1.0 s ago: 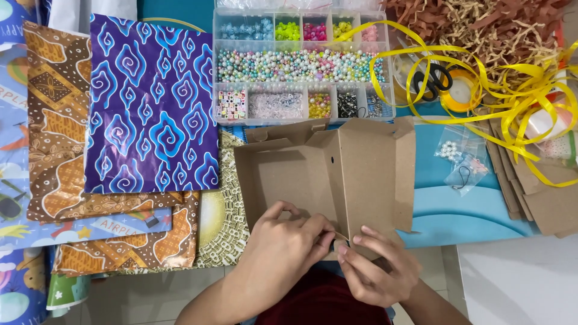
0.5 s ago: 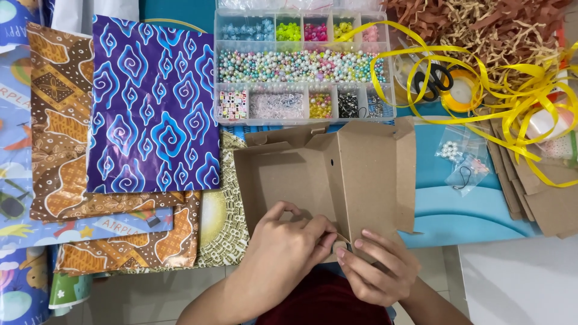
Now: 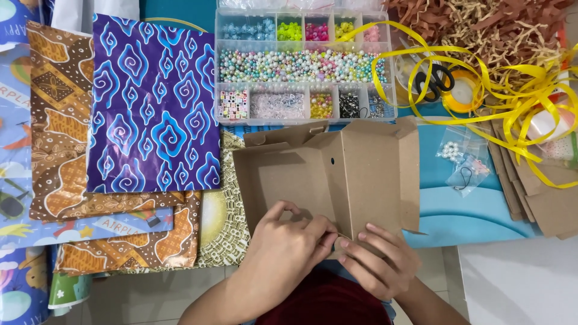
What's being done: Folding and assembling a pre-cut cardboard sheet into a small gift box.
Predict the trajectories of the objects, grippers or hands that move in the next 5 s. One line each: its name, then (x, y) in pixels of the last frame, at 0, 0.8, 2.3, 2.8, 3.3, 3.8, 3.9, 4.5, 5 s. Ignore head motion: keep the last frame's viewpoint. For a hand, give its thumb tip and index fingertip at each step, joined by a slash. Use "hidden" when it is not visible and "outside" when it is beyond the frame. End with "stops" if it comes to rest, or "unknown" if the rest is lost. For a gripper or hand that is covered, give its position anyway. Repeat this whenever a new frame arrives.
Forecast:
brown cardboard gift box: (331, 185) (327, 187) (343, 213) (329, 182) (327, 182) (317, 169) (308, 171) (289, 183) (290, 185)
left hand: (334, 231)/(327, 234) (338, 240)/(330, 243) (251, 214)/(252, 183) (266, 261)/(264, 220) (226, 192)/(284, 173) (276, 217)/(288, 209) (281, 229)/(291, 220) (350, 234)/(349, 220) (356, 222)/(354, 234)
right hand: (341, 251)/(347, 257) (346, 242)/(347, 248) (372, 251)/(362, 254) (389, 176)/(368, 183) (340, 288)/(339, 261) (353, 246)/(352, 241) (368, 236)/(369, 231) (388, 265)/(387, 232) (372, 240)/(377, 242)

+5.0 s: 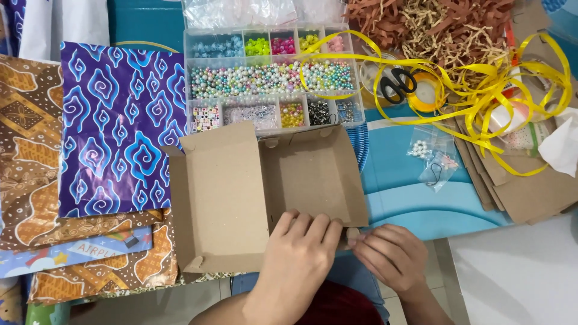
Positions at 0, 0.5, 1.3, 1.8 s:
left hand: (331, 225)/(331, 237) (333, 225)/(336, 232) (330, 224)/(340, 228) (332, 225)/(342, 228)

